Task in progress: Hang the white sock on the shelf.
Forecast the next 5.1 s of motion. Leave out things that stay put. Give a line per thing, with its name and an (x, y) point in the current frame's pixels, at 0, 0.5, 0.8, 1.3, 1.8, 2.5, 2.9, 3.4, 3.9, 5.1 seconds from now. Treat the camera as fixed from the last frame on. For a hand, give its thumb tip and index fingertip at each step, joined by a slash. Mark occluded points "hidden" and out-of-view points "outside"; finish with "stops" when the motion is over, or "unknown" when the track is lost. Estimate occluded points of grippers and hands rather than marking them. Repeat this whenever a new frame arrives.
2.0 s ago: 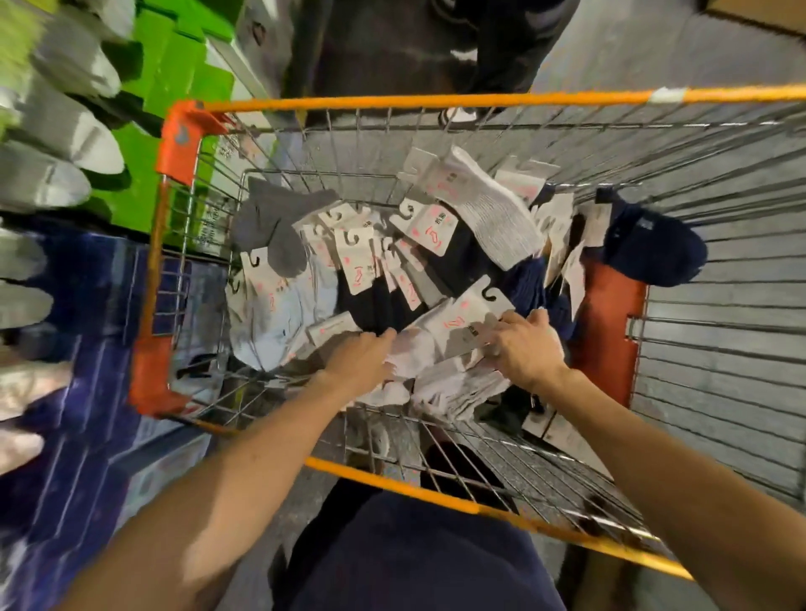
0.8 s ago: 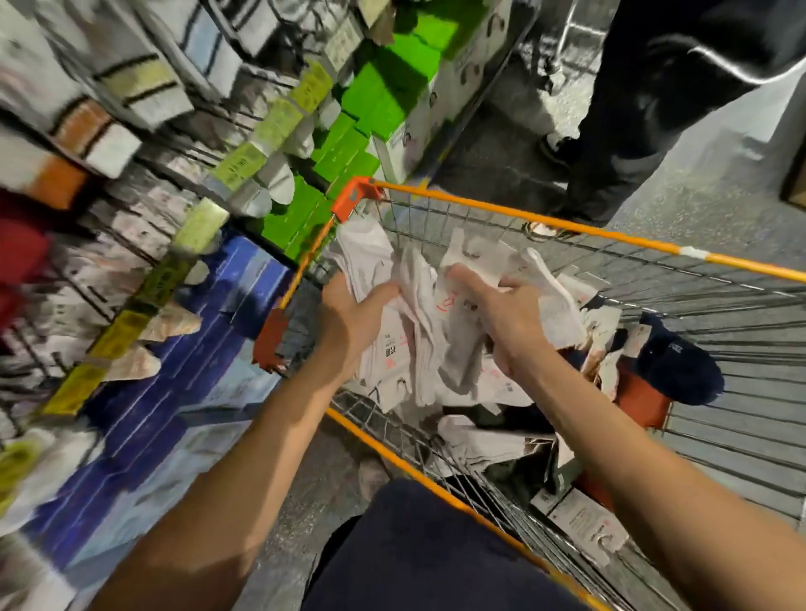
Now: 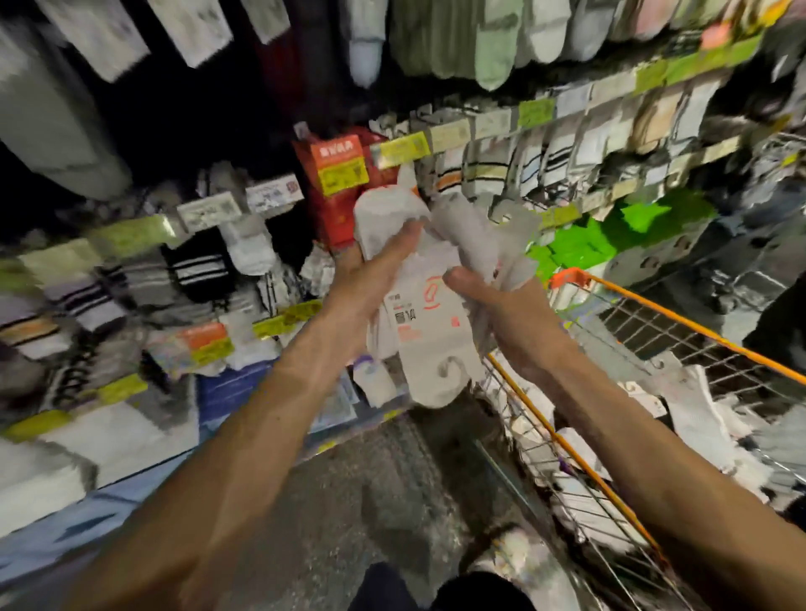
white ankle socks with card tag: (384, 296) (227, 260) (223, 267) (19, 181) outside (52, 335) (126, 187) (59, 79) outside outside
white ankle socks with card tag: (416, 296) (258, 183) (184, 158) (140, 136) (50, 128) (230, 213) (260, 128) (158, 26) outside outside
white folded socks with card tag: (485, 258) (376, 117) (335, 126) (231, 1) (163, 140) (303, 220) (325, 113) (235, 10) outside outside
left hand: (417, 229)/(414, 232) (200, 110)/(205, 118) (93, 105)/(104, 133) outside/(79, 184) outside (39, 234)/(67, 173) (83, 101)/(148, 107) outside outside outside
right hand: (443, 282)/(448, 247) (316, 142)/(321, 120) (289, 114)/(298, 85) outside outside (187, 98)/(205, 139) outside/(231, 16) outside outside outside

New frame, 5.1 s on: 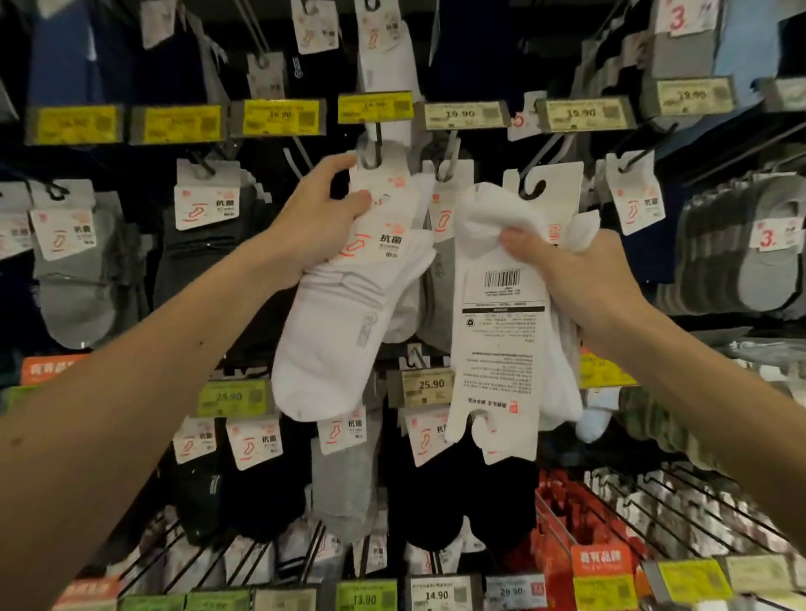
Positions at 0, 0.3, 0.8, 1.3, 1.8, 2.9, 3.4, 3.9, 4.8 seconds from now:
white ankle socks with card tag: (350, 302) (366, 265) (377, 250) (373, 252) (377, 248) (377, 248) (377, 248) (377, 248) hidden
white ankle socks with card tag: (501, 321) (492, 314) (505, 316) (495, 323) (493, 363) (443, 368) (393, 347) (380, 309) (361, 268)
white folded socks with card tag: (558, 328) (551, 327) (563, 328) (555, 335) (553, 383) (499, 457) (463, 426) (484, 359) (471, 312)
yellow price tag holder: (375, 107) (377, 94) (375, 78) (371, 78) (373, 111) stops
left hand: (371, 187)/(360, 152) (362, 160)/(351, 100) (354, 146)/(345, 86) (364, 166)/(335, 100) (451, 295)/(431, 274) (448, 378)/(421, 298) (369, 261)/(355, 314) (344, 238)/(359, 246) (373, 173)/(348, 132)
right hand: (508, 234)/(511, 234) (502, 230)/(504, 231) (511, 237)/(513, 240) (502, 246)/(503, 245) (495, 285)/(494, 285) (464, 358)/(457, 347) (456, 308)/(429, 335) (483, 262)/(469, 270) (463, 225)/(454, 231)

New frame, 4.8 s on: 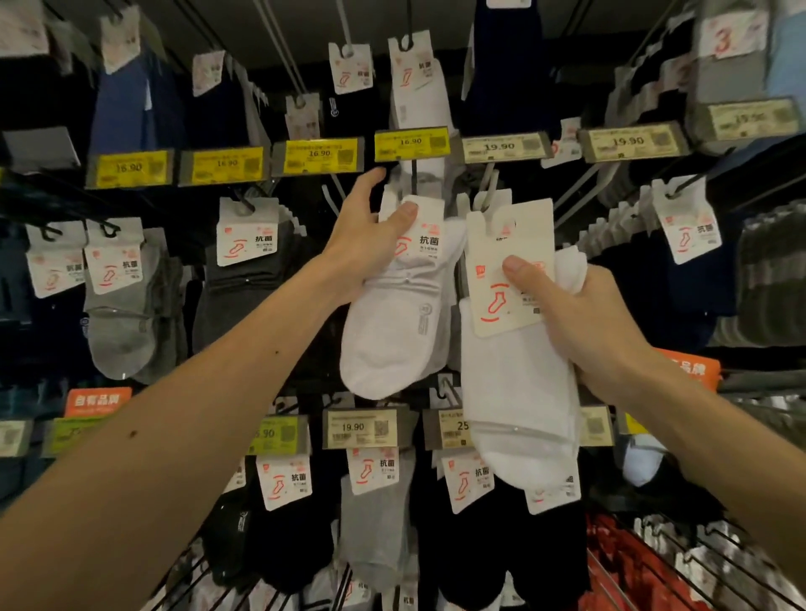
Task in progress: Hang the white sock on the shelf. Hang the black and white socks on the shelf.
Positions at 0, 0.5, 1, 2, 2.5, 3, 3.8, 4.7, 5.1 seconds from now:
white ankle socks with card tag: (397, 302) (409, 276) (414, 286) (380, 347) hidden hidden hidden hidden hidden
white folded socks with card tag: (519, 353) (533, 352) (531, 365) (432, 360) (421, 281) (419, 290) (415, 282) (410, 279) hidden
yellow price tag holder: (412, 144) (411, 113) (411, 118) (403, 148) (409, 121) (412, 118) (412, 148) (412, 148) hidden
left hand: (411, 207)/(385, 168) (419, 183)/(380, 124) (420, 200)/(371, 144) (420, 258)/(399, 216) (401, 180)/(375, 120) (404, 187)/(387, 125) (410, 267)/(379, 236) (434, 297)/(422, 306) outside
right hand: (509, 261)/(499, 267) (521, 261)/(506, 265) (543, 248)/(513, 265) (433, 283)/(462, 247) (411, 198)/(429, 176) (413, 200)/(431, 182) (421, 268)/(459, 225) (453, 337)/(465, 316) outside

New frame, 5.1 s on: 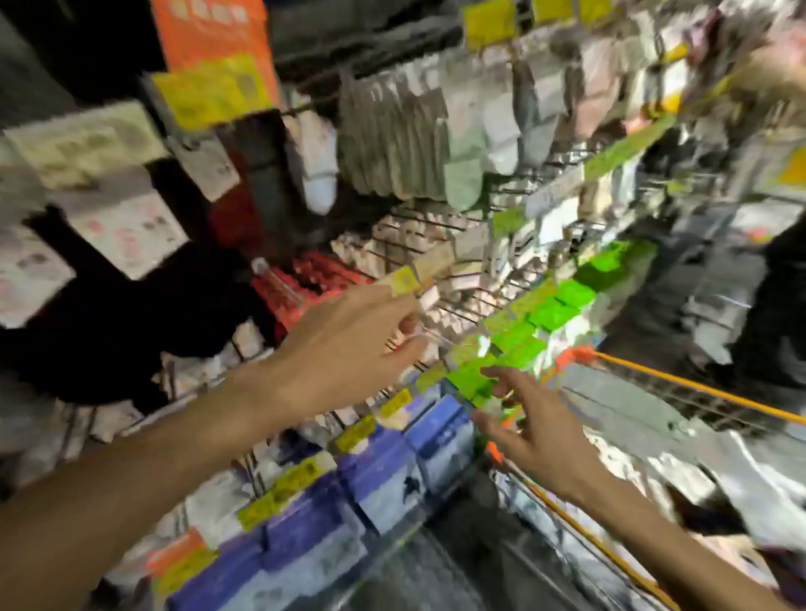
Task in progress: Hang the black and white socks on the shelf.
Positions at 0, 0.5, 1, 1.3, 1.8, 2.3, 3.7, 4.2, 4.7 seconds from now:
black socks with card tag: hidden (618, 499) (618, 499) (628, 501) (630, 518) (620, 496) (710, 445) (327, 588) outside
white crew socks with card tag: (762, 498) (762, 498) (755, 478) (749, 483) (714, 476) (712, 471) (754, 475) (658, 521) outside
bunch of black socks: hidden hidden (642, 516) (642, 516) (646, 514) (615, 474) (793, 424) outside hidden
left hand: (433, 332)/(404, 338) (626, 474)/(615, 478) (637, 479)/(595, 452) (655, 478)/(605, 463) (654, 502)/(605, 454) (626, 474)/(598, 455) (700, 357)/(705, 339) (216, 372)/(290, 360) (139, 500)/(148, 489)
right hand: (473, 415)/(474, 377) (725, 548)/(737, 542) (747, 503)/(797, 486) (730, 500)/(770, 490) (709, 486)/(730, 500) (713, 475)/(719, 478) (760, 390)/(713, 372) (670, 392)/(547, 378) (437, 548)/(394, 486)

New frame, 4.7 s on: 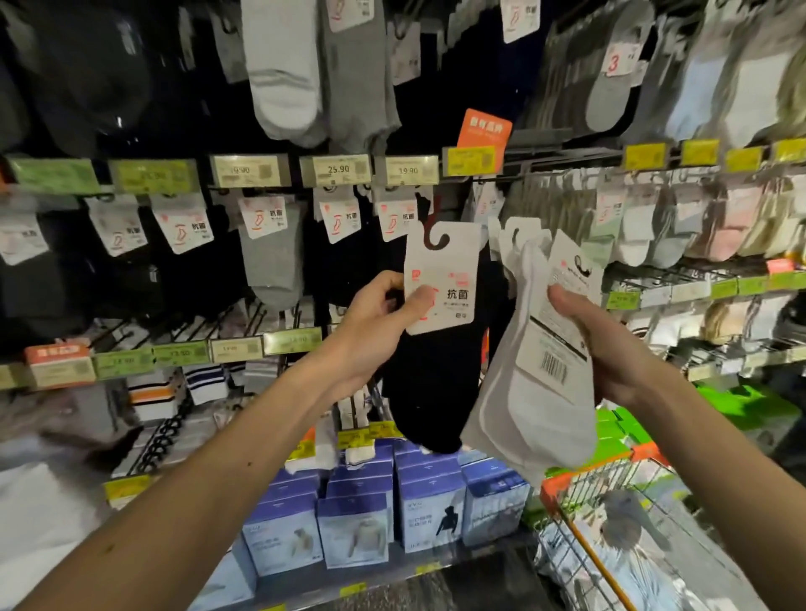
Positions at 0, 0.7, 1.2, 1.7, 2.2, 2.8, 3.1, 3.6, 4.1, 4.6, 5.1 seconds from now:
black socks with card tag: (437, 343) (424, 329) (389, 326) (381, 274) (397, 243) (409, 238) (405, 233) (412, 235) stops
white crew socks with card tag: (542, 365) (512, 330) (495, 312) (481, 286) (493, 284) (505, 288) (505, 291) (488, 301) (474, 298) (506, 298) (471, 309)
bunch of black socks: (500, 296) (479, 269) (464, 272) (453, 244) (467, 241) (478, 246) (478, 252) (527, 311) (521, 296) (538, 281) (543, 288)
cream 19.90 price tag holder: (411, 170) (411, 170) (411, 170) (411, 170) (408, 142) (405, 144) (403, 143) (412, 170) stops
left hand: (428, 292)/(429, 291) (400, 284)/(409, 278) (368, 280)/(380, 275) (386, 216)/(384, 187) (387, 189)/(374, 140) (398, 193)/(370, 144) (398, 194)/(367, 144) (484, 259)/(471, 248) (475, 263)/(465, 245) (533, 249)/(513, 248) (462, 265)/(462, 263)
right hand: (553, 304)/(529, 313) (510, 295)/(483, 282) (499, 279)/(473, 274) (487, 257)/(473, 257) (492, 254)/(480, 251) (500, 259)/(488, 254) (496, 260)/(488, 257) (482, 272)/(473, 262) (493, 257)/(482, 255) (518, 252)/(520, 248) (527, 260)/(524, 258)

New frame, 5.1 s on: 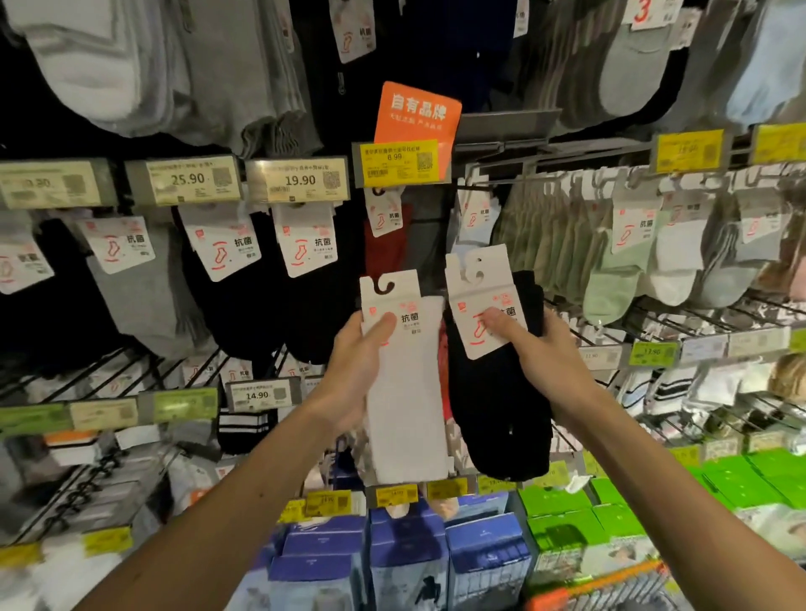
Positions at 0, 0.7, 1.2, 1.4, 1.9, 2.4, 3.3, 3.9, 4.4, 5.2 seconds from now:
white crew socks with card tag: (403, 384) (283, 389) outside outside outside outside outside outside outside outside
bunch of black socks: (497, 372) (368, 373) (139, 386) (38, 399) outside (5, 467) (110, 151) (159, 78) (180, 61) (165, 127)
left hand: (392, 318)/(397, 313) (281, 322)/(277, 308) outside outside outside outside outside outside outside outside
right hand: (487, 315)/(485, 310) (330, 343)/(356, 312) (65, 331)/(148, 277) outside/(44, 251) outside outside outside outside outside (90, 41)/(151, 10)

